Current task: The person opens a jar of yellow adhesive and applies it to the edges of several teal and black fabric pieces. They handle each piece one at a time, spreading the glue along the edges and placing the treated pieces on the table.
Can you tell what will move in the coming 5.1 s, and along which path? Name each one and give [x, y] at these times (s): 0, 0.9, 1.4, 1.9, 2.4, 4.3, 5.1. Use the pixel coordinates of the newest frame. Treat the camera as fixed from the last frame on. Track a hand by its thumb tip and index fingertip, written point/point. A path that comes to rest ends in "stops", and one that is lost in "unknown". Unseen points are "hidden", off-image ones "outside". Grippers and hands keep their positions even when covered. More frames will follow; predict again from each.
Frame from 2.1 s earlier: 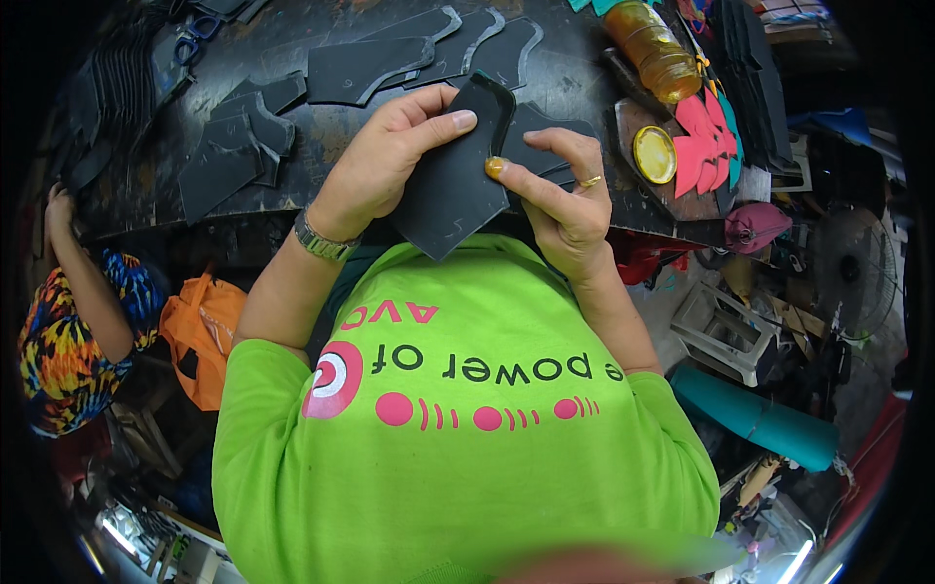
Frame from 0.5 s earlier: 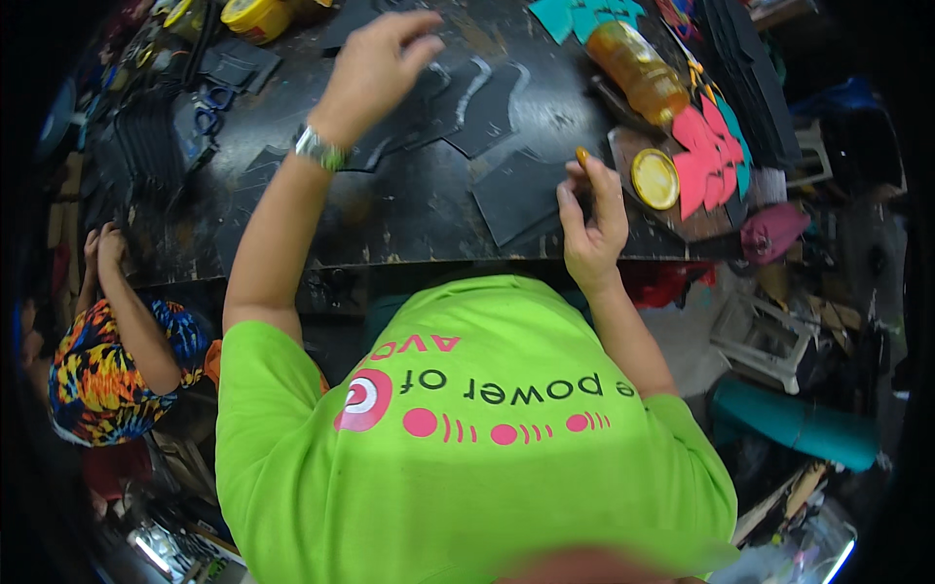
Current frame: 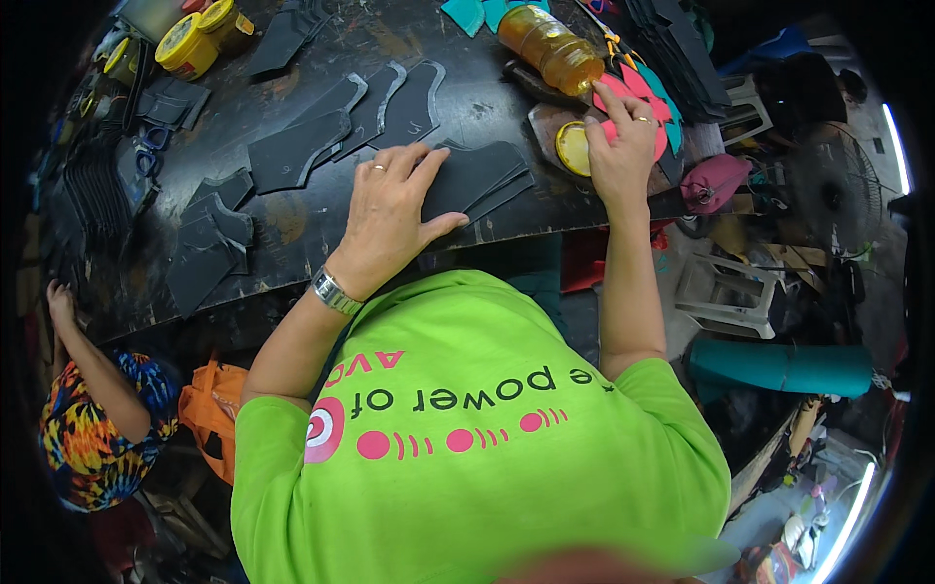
black fabric piece: [472, 174] [449, 177] [433, 166] [416, 162] [404, 156] outside [354, 7]
left hand: [450, 216]/[441, 153] [394, 177]/[414, 159] [434, 198]/[441, 175] [430, 195]/[440, 176] [424, 188]/[434, 170] [363, 7]/[366, 13] [443, 182]/[430, 129]
right hand: [591, 120]/[594, 85] [503, 167]/[537, 86] [476, 188]/[521, 97] [479, 180]/[479, 131] [474, 186]/[463, 154] [488, 185]/[537, 128] [490, 180]/[537, 125]

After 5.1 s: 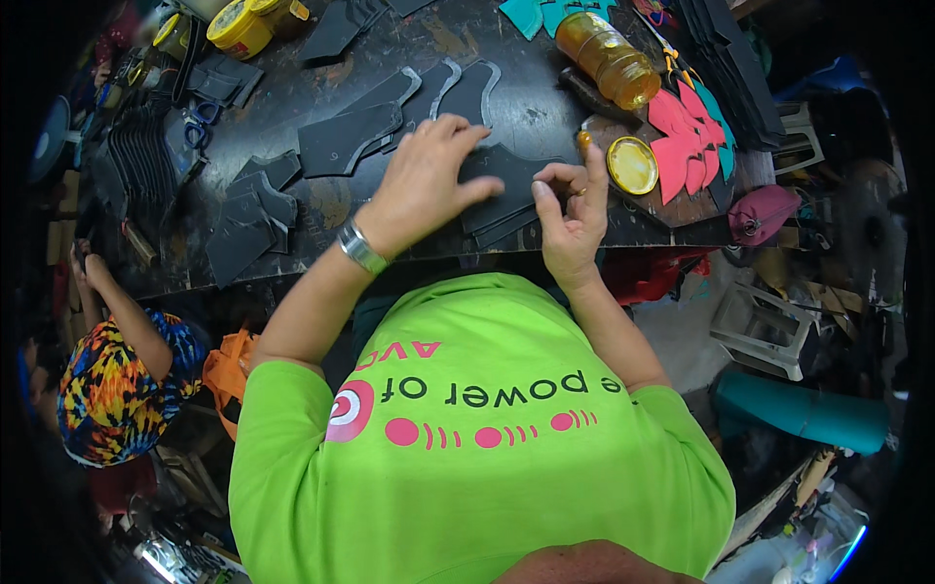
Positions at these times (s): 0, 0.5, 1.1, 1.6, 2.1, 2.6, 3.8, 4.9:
black fabric piece: [504, 182] [516, 192] [479, 175] [477, 172] [477, 175] [453, 165] [418, 147] [414, 5]
left hand: [491, 185]/[482, 130] [499, 190]/[491, 142] [500, 195]/[510, 191] [499, 200]/[502, 229] [496, 202]/[517, 195] [472, 189]/[495, 191] [448, 158]/[462, 168] [387, 23]/[378, 14]
right hand: [538, 188]/[590, 137] [562, 184]/[598, 114] [578, 166]/[589, 121] [632, 139]/[627, 111] [545, 186]/[530, 139] [542, 204]/[520, 178] [515, 237]/[482, 235] [521, 178]/[588, 125]

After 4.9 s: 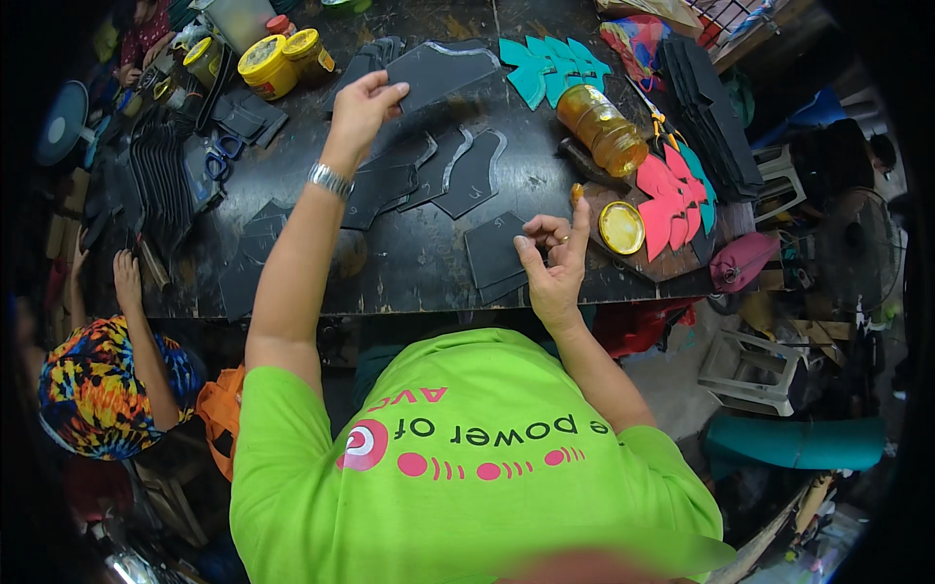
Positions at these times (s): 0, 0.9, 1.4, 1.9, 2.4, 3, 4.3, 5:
black fabric piece: [497, 245] [497, 245] [518, 242] [492, 244] [464, 233] [464, 237] [443, 218] [439, 215]
left hand: [407, 85]/[399, 74] [489, 241]/[478, 191] [502, 264]/[488, 213] [458, 223]/[468, 207] [488, 260]/[500, 244] [484, 261]/[498, 243] [465, 231]/[484, 228] [458, 225]/[478, 230]
right hand: [522, 239]/[582, 191] [533, 239]/[582, 193] [622, 208]/[629, 170] [602, 217]/[602, 178] [517, 253]/[544, 190] [524, 244]/[511, 217] [543, 260]/[522, 240] [523, 282]/[492, 286]

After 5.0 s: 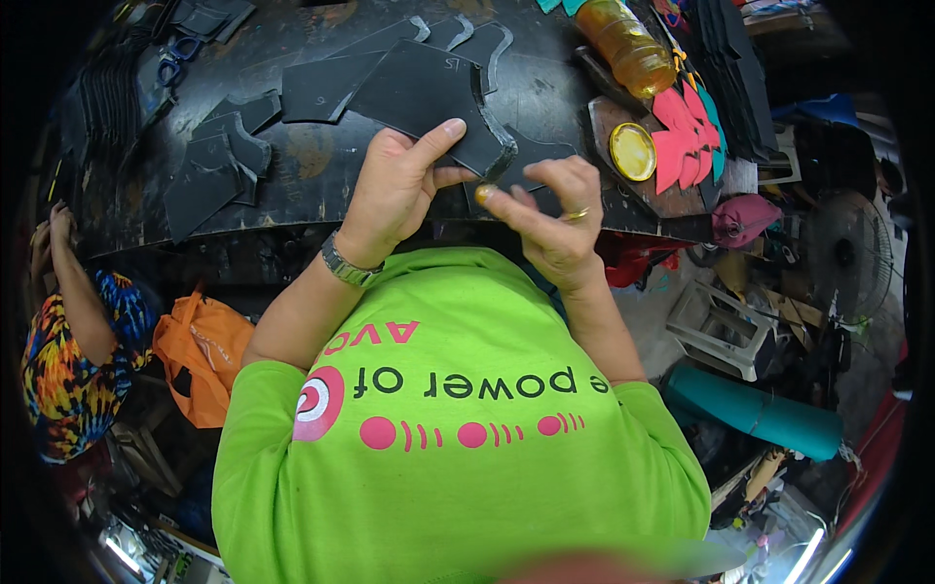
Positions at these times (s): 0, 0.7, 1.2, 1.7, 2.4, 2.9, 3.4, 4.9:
black fabric piece: [431, 99] [467, 99] outside outside outside outside outside hidden
black fabric piece: [529, 161] [529, 161] [529, 161] [529, 161] [523, 175] [492, 154] [473, 142] [458, 134]
left hand: [449, 120]/[473, 127] [428, 122]/[434, 101] outside outside [493, 185]/[496, 121] [391, 182]/[497, 115] [478, 167]/[488, 176] [461, 147]/[493, 154]
right hand: [519, 195]/[485, 194] [513, 140]/[591, 89] [489, 159]/[571, 105] [487, 163]/[564, 104] [568, 159]/[590, 87] [528, 169]/[580, 102] [635, 135]/[645, 96] [523, 187]/[508, 163]

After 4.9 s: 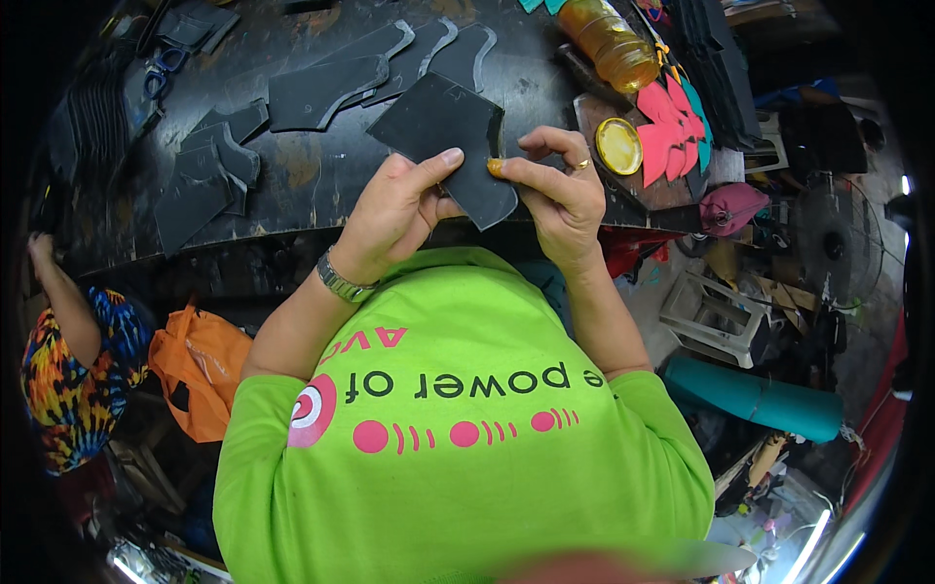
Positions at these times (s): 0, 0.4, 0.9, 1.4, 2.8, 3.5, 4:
black fabric piece: [446, 136] [419, 114] [415, 117] [410, 113] outside stops
left hand: [449, 148]/[481, 154] [427, 126]/[451, 128] [440, 138]/[459, 137] [435, 135]/[453, 138] outside [473, 15]/outside [563, 44]/[643, 38]
right hand: [511, 185]/[496, 162] [527, 195]/[515, 193] [546, 164]/[519, 149] [531, 173]/[497, 162] [480, 146]/[543, 94] [472, 152]/[534, 92] [594, 168]/[663, 112]

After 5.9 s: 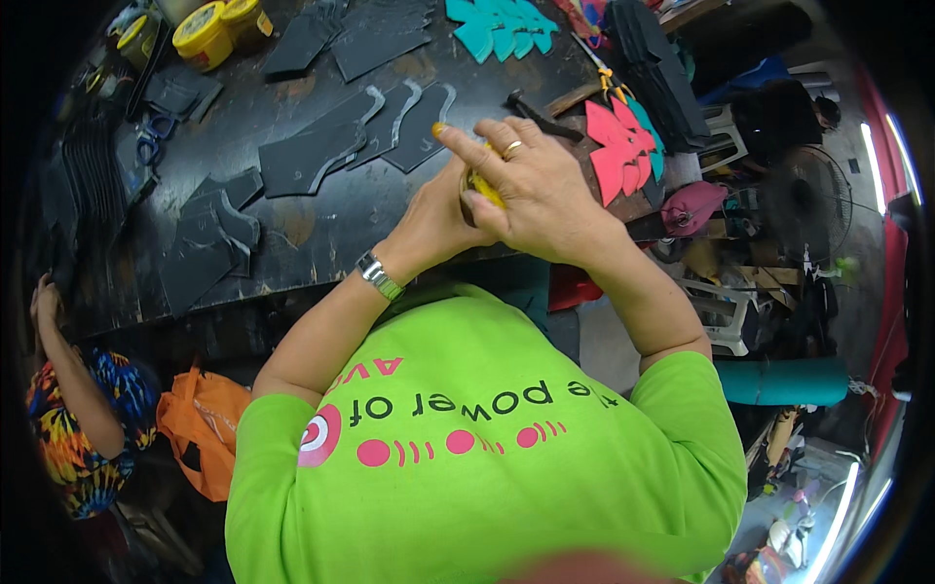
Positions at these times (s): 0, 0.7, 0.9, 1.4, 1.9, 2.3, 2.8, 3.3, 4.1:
jar of yellow adhesive: [476, 197] [485, 232] [504, 204] [504, 170] [503, 181] [505, 175] [495, 178] stops
yellow jar lid: [489, 184] [524, 212] [542, 172] [521, 144] [525, 170] [525, 162] [510, 162] stops
left hand: [501, 221]/[491, 155] [495, 284]/[496, 204] [513, 260]/[504, 176] [520, 211]/[499, 133] [511, 222]/[490, 145] [510, 220]/[489, 139] [510, 219]/[484, 142] stops
right hand: [469, 197]/[444, 131] [509, 214]/[499, 132] [528, 179]/[551, 87] [519, 158]/[531, 131] [534, 212]/[526, 178] [548, 124]/[534, 143] [550, 268]/[510, 212] [532, 184]/[533, 143] [515, 146]/[527, 131]

